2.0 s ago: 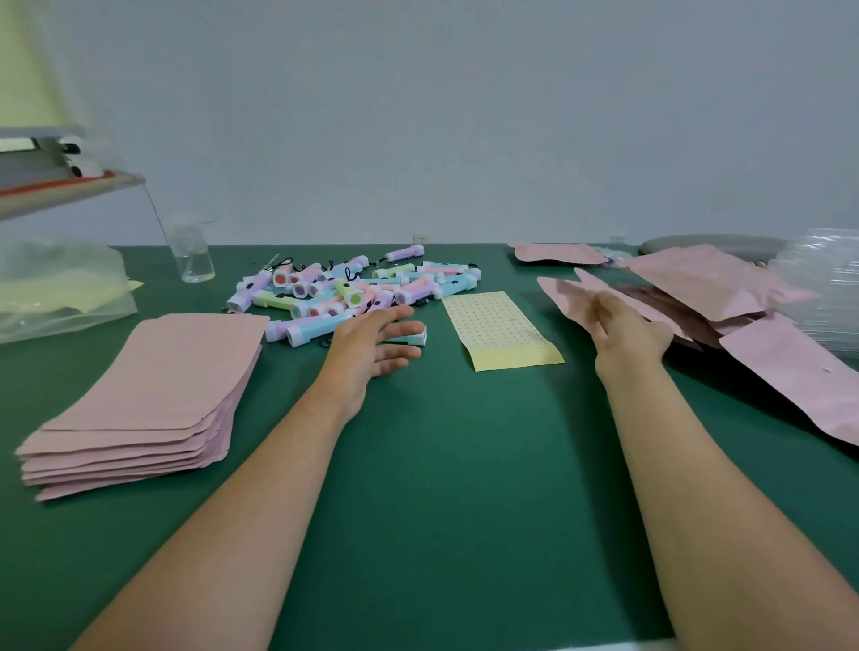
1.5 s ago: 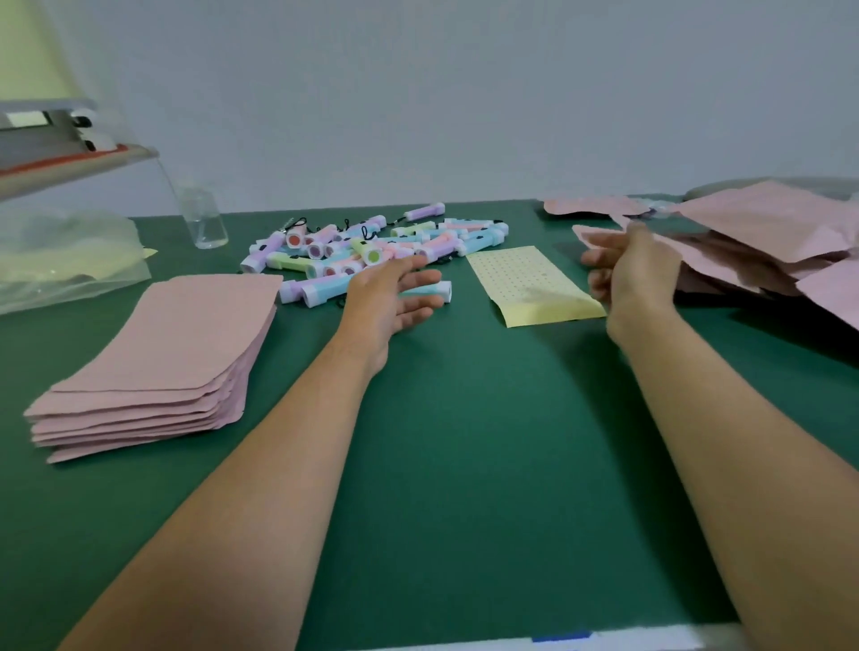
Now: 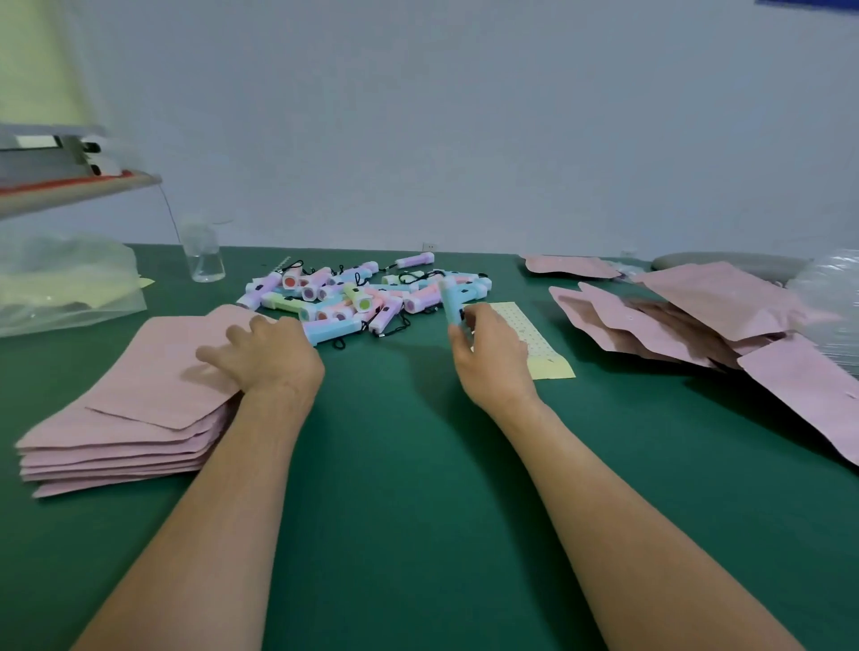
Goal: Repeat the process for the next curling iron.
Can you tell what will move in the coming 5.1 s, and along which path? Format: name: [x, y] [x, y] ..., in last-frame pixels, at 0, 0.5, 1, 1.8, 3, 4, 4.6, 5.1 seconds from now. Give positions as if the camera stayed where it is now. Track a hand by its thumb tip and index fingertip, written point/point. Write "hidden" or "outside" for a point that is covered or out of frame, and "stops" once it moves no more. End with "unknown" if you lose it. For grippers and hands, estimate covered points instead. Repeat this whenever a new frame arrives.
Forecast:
light blue mini curling iron: [452, 303] [469, 334] [469, 344] [470, 367] stops
pink zip pouch: [181, 365] [369, 284] [366, 316] [512, 296] [519, 267] [454, 284] [436, 276] [449, 264]
left hand: [286, 360]/[281, 342] [287, 269]/[305, 288] [300, 319]/[311, 300] [465, 322]/[477, 326] [435, 333]/[453, 312] [435, 319]/[434, 309] [427, 324]/[416, 275] [401, 321]/[402, 269]
right hand: [459, 324]/[462, 319] [467, 345]/[484, 328] [414, 330]/[421, 355] [457, 291]/[471, 324] [447, 318]/[459, 332] [446, 318]/[472, 339] [455, 325]/[478, 346] [464, 327]/[480, 333]

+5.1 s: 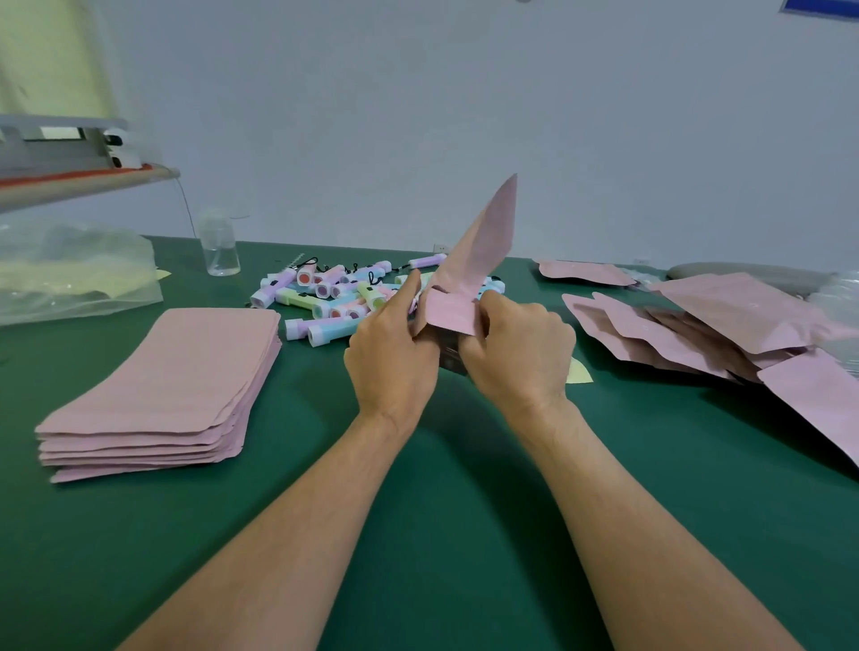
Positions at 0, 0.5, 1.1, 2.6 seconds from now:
left hand: [416, 321]/[418, 269] [412, 329]/[425, 302] [422, 321]/[430, 318] [419, 320]/[431, 262]
right hand: [480, 330]/[496, 337] [506, 325]/[511, 338] [517, 327]/[525, 343] [485, 336]/[488, 359]

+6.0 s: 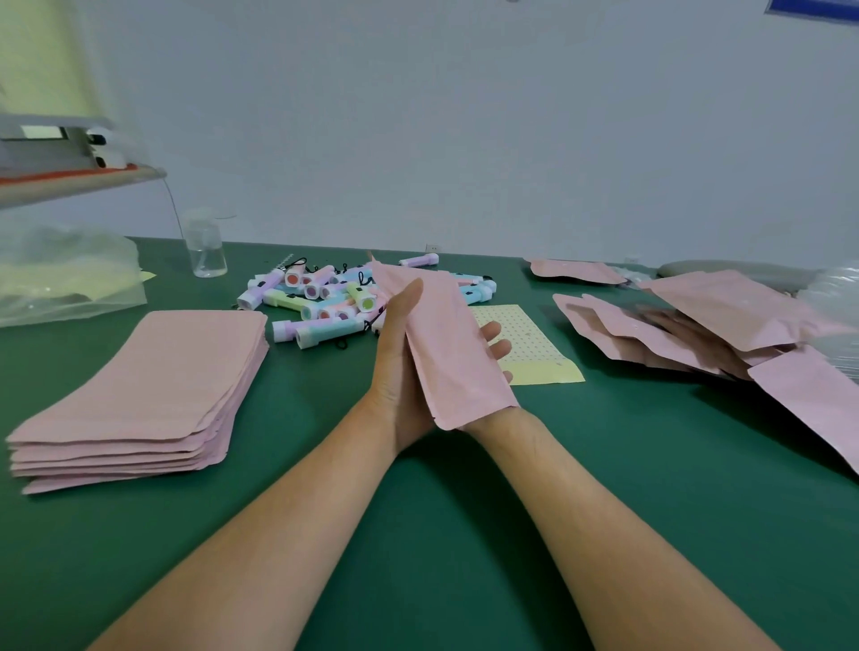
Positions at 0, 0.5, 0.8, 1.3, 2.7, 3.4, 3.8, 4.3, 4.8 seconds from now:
light blue mini curling iron: hidden hidden [467, 361] [469, 311] [453, 290] [390, 303] [371, 333] [366, 352] [370, 339]
pink zip pouch: hidden [364, 319] [340, 324] [342, 322] [337, 325] [329, 327] [325, 323] [330, 325] [332, 322]

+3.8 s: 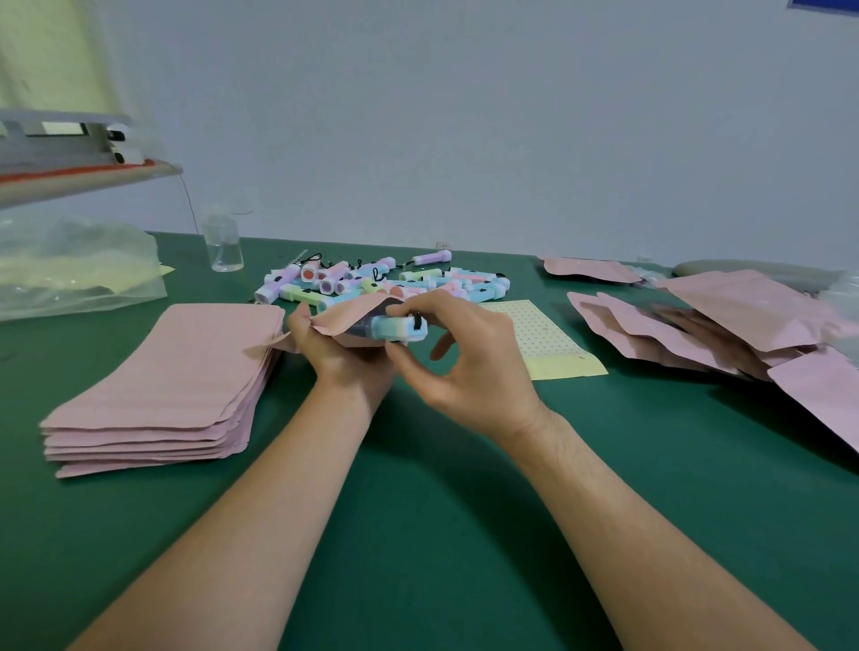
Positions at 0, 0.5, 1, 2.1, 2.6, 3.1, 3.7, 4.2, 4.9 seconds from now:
light blue mini curling iron: [392, 328] [387, 346] [391, 333] [408, 320] hidden hidden hidden hidden hidden
pink zip pouch: [342, 318] [348, 320] [350, 317] [367, 307] [384, 307] [382, 302] [452, 273] [457, 350] [450, 420]
left hand: [316, 296]/[377, 289] [319, 293]/[375, 299] [318, 290]/[381, 292] [335, 284]/[410, 289] [359, 268]/[408, 283] [345, 270]/[408, 270] [368, 260]/[393, 277] [426, 276]/[431, 314] [442, 339]/[432, 327]
right hand: [398, 339]/[402, 315] [375, 366]/[392, 341] [393, 343]/[396, 306] [447, 318]/[434, 326] [421, 364]/[402, 340] [429, 321]/[463, 279] [545, 244]/[530, 268] [541, 279]/[531, 308] [475, 334]/[482, 352]

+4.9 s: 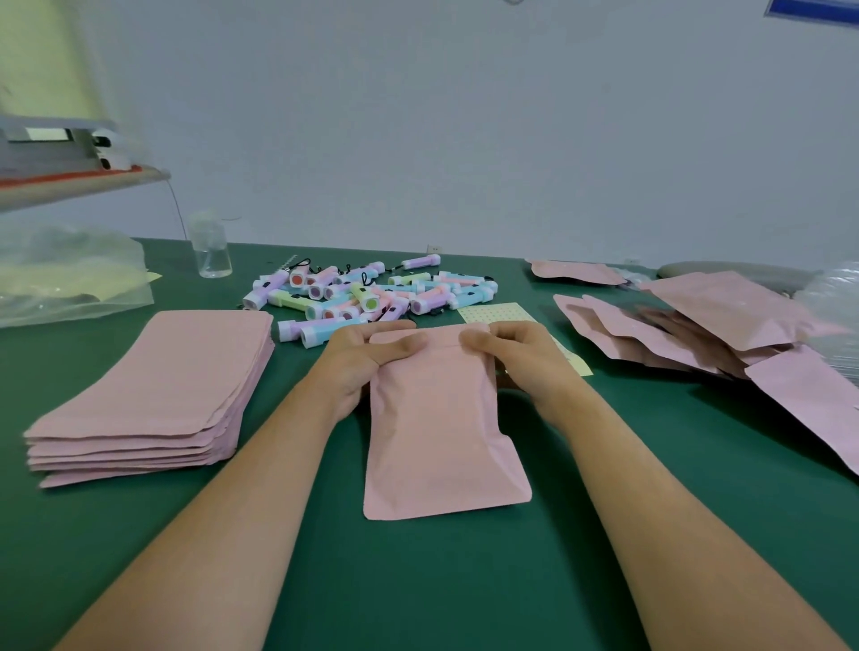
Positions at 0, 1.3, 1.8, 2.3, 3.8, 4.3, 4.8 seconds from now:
pink zip pouch: [438, 423] [457, 426] [439, 415] [442, 411] [450, 402] stops
left hand: [428, 342]/[420, 330] [436, 343]/[421, 312] [429, 331]/[430, 343] [420, 318]/[426, 337] [412, 319]/[401, 351] [406, 316]/[389, 349] [410, 312]/[403, 344]
right hand: [461, 337]/[468, 355] [455, 343]/[463, 307] [449, 332]/[460, 343] [473, 330]/[482, 345] [565, 339]/[561, 351] [442, 353]/[442, 362] [437, 363]/[438, 368]

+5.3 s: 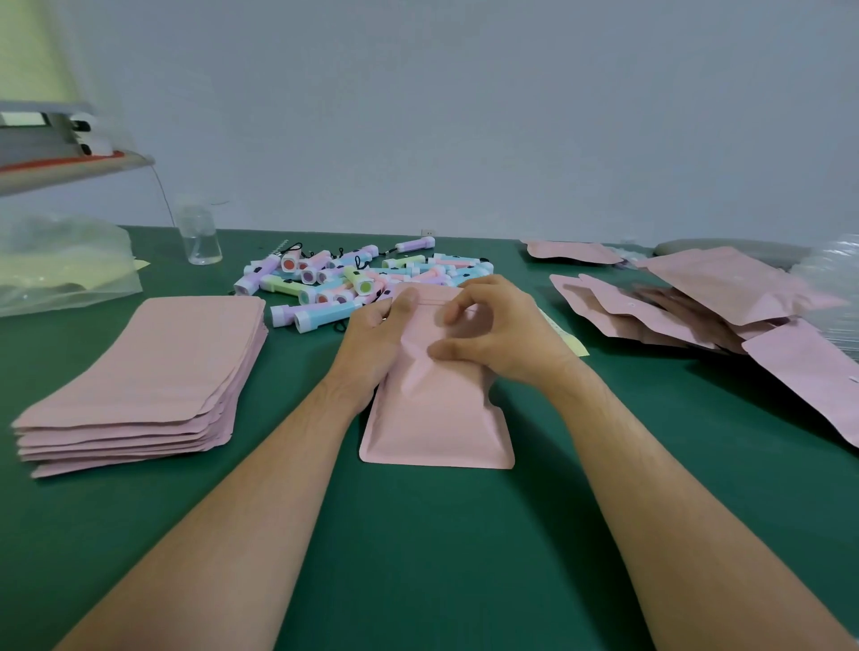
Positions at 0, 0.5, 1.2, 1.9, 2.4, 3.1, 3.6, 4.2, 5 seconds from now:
pink zip pouch: [436, 380] [465, 338] [447, 297] [426, 273] [724, 204] [673, 267] stops
pink zip pouch: [150, 361] [150, 361] [150, 361] [150, 361] [150, 361] [150, 361] [150, 361] [201, 351] [465, 294]
small round sticker: hidden [471, 309] [438, 277] [412, 257] hidden hidden hidden hidden hidden
left hand: [414, 286]/[416, 329] [467, 368]/[457, 335] [449, 335]/[432, 311] [431, 306]/[412, 287] [416, 287]/[398, 286] [413, 314]/[409, 303] [289, 342]/[222, 295] [297, 318]/[317, 309] [388, 283]/[404, 298]
right hand: [432, 352]/[445, 326] [520, 259]/[556, 251] [484, 336]/[506, 348] [439, 345]/[446, 352] [659, 273]/[657, 277] [589, 288]/[591, 270] [452, 315]/[448, 306] [460, 295]/[446, 327] [517, 282]/[500, 283]

